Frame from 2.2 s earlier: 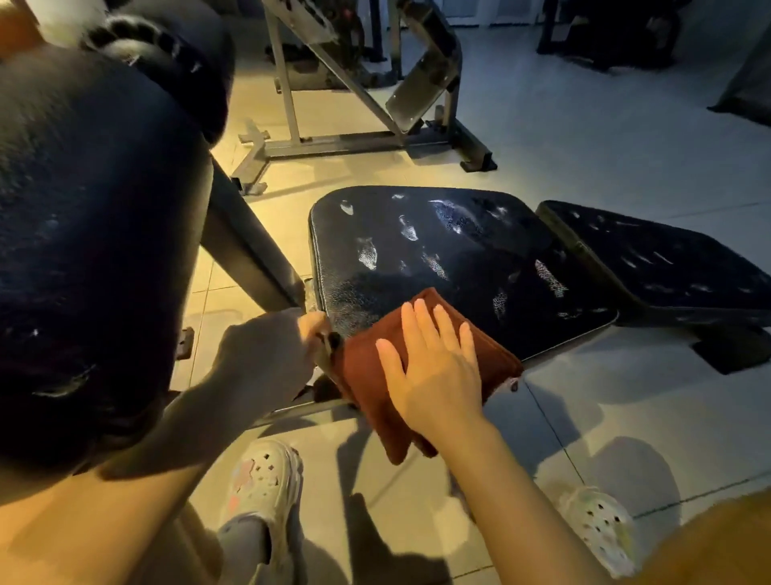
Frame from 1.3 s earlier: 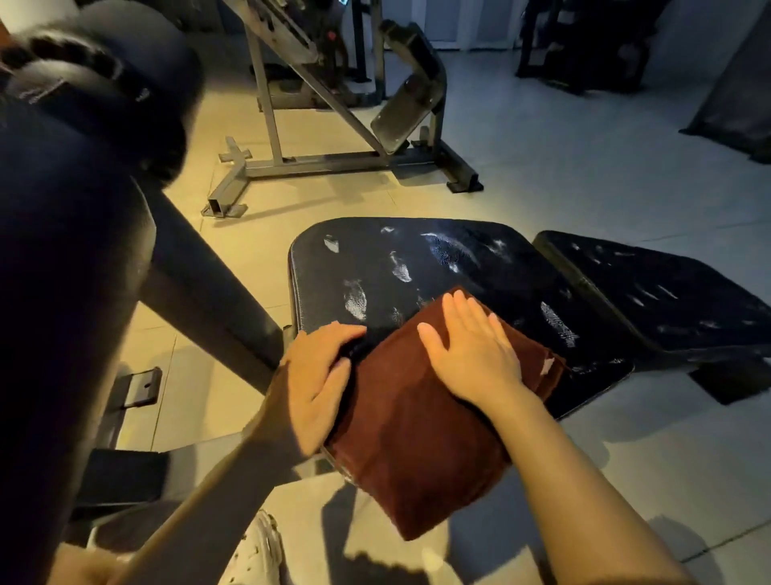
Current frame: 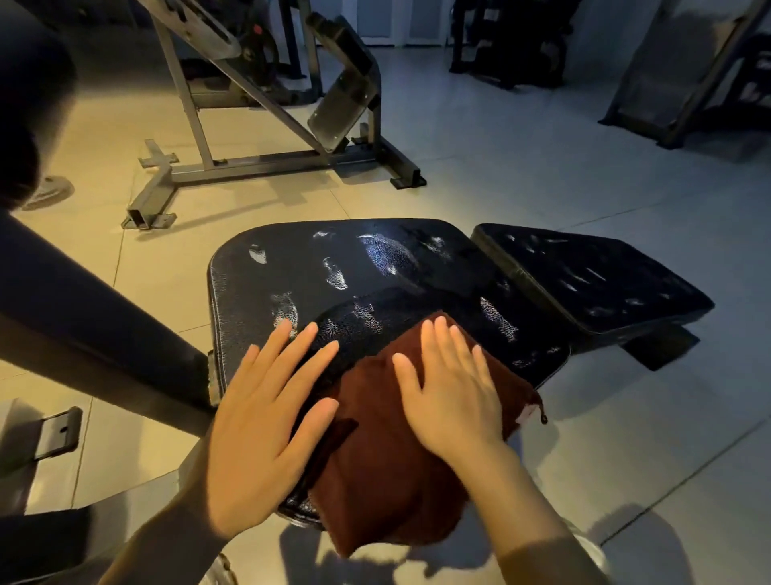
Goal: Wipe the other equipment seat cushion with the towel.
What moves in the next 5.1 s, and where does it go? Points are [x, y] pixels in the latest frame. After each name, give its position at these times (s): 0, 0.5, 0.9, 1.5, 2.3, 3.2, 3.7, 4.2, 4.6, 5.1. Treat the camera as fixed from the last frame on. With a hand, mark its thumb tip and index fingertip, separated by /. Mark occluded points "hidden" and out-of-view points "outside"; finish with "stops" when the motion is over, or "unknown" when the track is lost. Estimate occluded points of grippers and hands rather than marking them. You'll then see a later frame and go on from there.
reddish-brown towel: [416, 432] [474, 362] [452, 401] [433, 421] [458, 388] [374, 422] [362, 431] [372, 434] [382, 428] [384, 417]
left hand: [333, 389]/[337, 339] [348, 395]/[347, 355] [344, 390]/[344, 354] [334, 392]/[343, 356] [331, 386]/[337, 344] [279, 371]/[296, 337] [269, 369]/[294, 342] [284, 380]/[313, 363] [256, 373]/[307, 347] [252, 375]/[313, 362]
right hand: [402, 351]/[431, 311] [477, 288]/[496, 266] [449, 329]/[469, 292] [428, 352]/[451, 314] [416, 330]/[432, 293] [321, 344]/[330, 298] [306, 356]/[312, 312] [327, 340]/[344, 306] [327, 331]/[348, 296] [330, 323]/[343, 290]

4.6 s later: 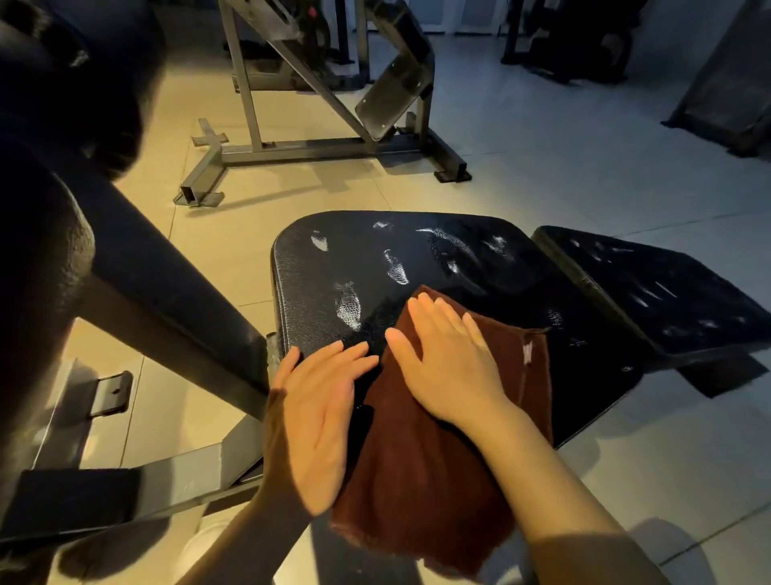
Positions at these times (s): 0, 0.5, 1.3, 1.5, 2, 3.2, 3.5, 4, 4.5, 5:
reddish-brown towel: [440, 432] [441, 420] [441, 438] [449, 418] [443, 425] [462, 449] [531, 401] [519, 430] [507, 458] [546, 432]
left hand: [335, 366]/[380, 343] [329, 367]/[382, 358] [322, 368]/[367, 356] [321, 370]/[367, 357] [318, 370]/[358, 350] [360, 378]/[383, 365] [402, 406]/[399, 386] [393, 399]/[396, 390] [425, 426]/[418, 397] [431, 426]/[419, 409]
right hand: [391, 327]/[410, 292] [394, 318]/[405, 286] [383, 360]/[387, 313] [412, 327]/[435, 288] [404, 327]/[425, 288] [428, 371]/[457, 320] [524, 316]/[561, 296] [519, 347]/[555, 319] [542, 373]/[591, 348] [580, 357]/[628, 347]

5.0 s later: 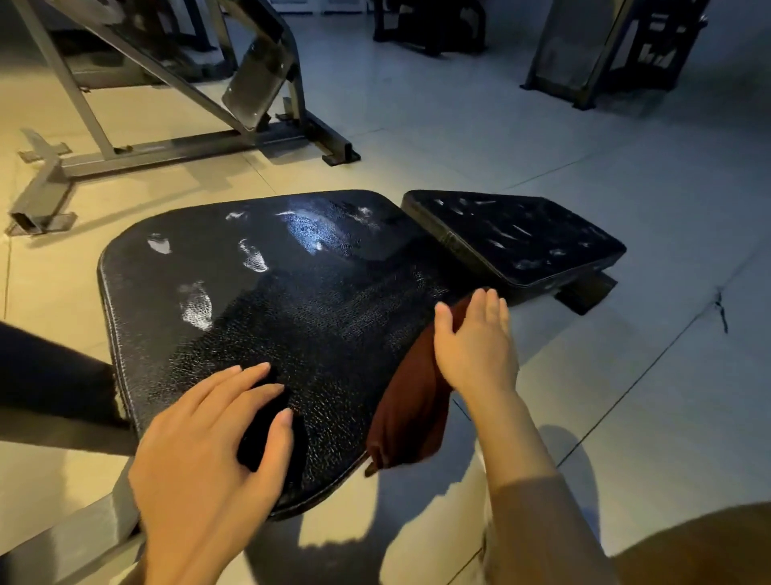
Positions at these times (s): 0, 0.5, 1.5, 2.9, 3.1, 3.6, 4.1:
reddish-brown towel: [428, 380] [404, 401] [421, 362] [415, 353] [428, 354] [392, 403] [299, 522]
left hand: [286, 406]/[283, 392] [288, 414]/[287, 395] [278, 401]/[286, 394] [267, 407]/[273, 384] [267, 407]/[275, 394] [333, 470]/[312, 445] [200, 417]/[197, 403]
right hand: [441, 304]/[483, 285] [382, 324]/[408, 287] [376, 305]/[403, 270] [374, 284]/[395, 255] [403, 283]/[434, 260] [386, 335]/[374, 306] [403, 429]/[425, 444]

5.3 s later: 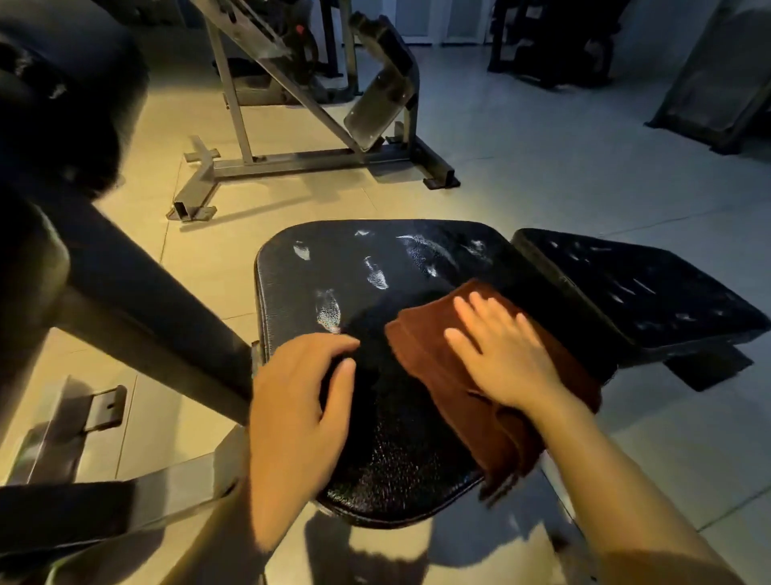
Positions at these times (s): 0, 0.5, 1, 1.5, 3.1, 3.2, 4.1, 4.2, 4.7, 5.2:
reddish-brown towel: [492, 380] [553, 360] [429, 456] [548, 368] hidden [388, 499] [388, 483] [400, 494] outside outside
left hand: [345, 357]/[359, 344] [371, 370]/[375, 369] [360, 366]/[370, 348] [354, 365]/[366, 371] unknown
right hand: [451, 330]/[458, 294] [544, 311]/[561, 288] [380, 424]/[386, 366] [542, 308]/[558, 288] unknown

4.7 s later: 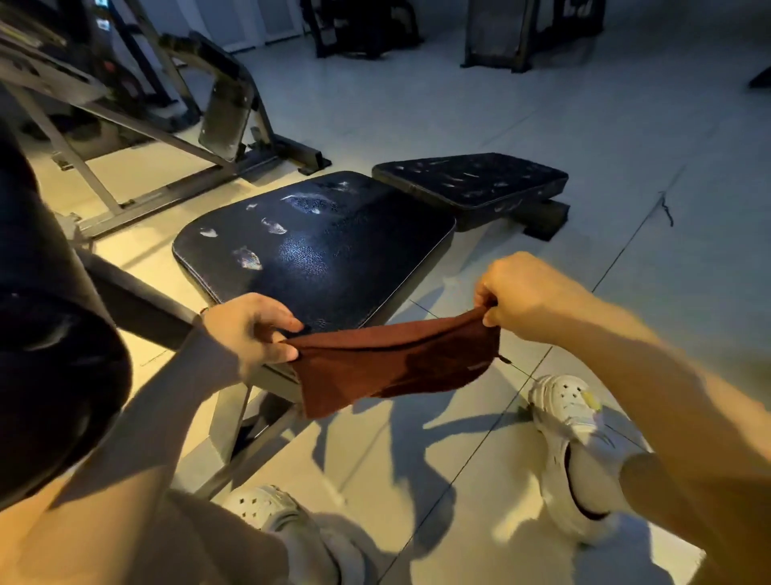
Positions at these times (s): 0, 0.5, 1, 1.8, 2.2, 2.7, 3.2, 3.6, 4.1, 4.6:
reddish-brown towel: [395, 359] [377, 363] [352, 321] [412, 280] [397, 302] [434, 245] [401, 297] [440, 235] [369, 290] [405, 220]
left hand: [295, 357]/[306, 335] [261, 343]/[254, 335] [282, 292]/[278, 265] [336, 278]/[328, 279] [328, 284]/[328, 272] [334, 280]/[334, 276] [331, 279]/[337, 273] [326, 276]/[324, 264] [285, 282]/[284, 277] [273, 299]/[261, 300]
right hand: [486, 312]/[478, 316] [462, 303]/[468, 296] [303, 330]/[308, 309] [402, 257]/[418, 244] [379, 282]/[419, 273] [432, 220]/[459, 227] [379, 275]/[418, 263] [424, 213]/[451, 201] [302, 315]/[305, 274] [363, 212]/[375, 195]

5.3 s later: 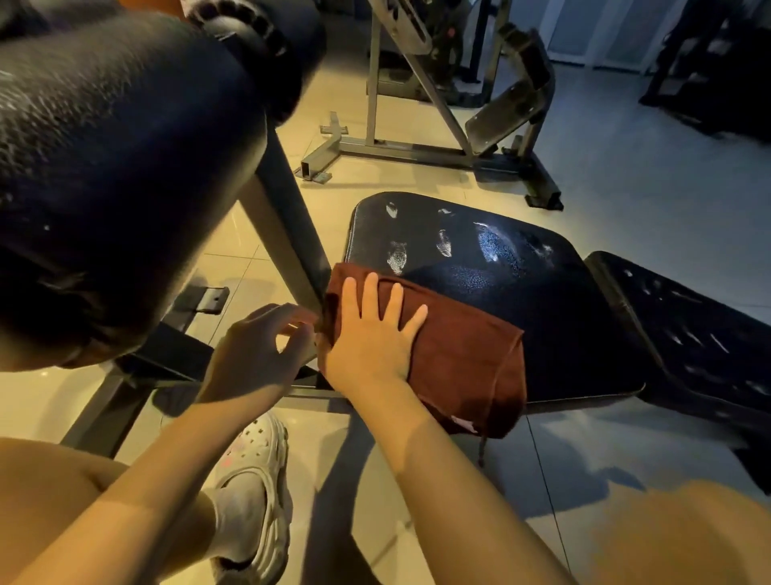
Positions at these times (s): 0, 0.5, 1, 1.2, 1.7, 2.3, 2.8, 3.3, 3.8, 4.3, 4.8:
reddish-brown towel: [428, 350] [435, 380] [438, 382] [443, 386] [523, 432] [724, 488] outside outside outside outside outside
left hand: [307, 317]/[312, 311] [365, 303]/[370, 309] [399, 326]/[398, 312] [390, 328]/[386, 321] [423, 451]/[421, 415] [604, 503]/[621, 480] [708, 412]/[703, 388] [689, 365]/[708, 365] [750, 385]/[759, 384] [742, 417]/[754, 403] [679, 406]/[706, 395]
right hand: [321, 326]/[352, 273] [366, 392]/[387, 336] [528, 325]/[509, 299] [533, 363]/[501, 327] [600, 395]/[605, 394] outside outside outside outside outside outside

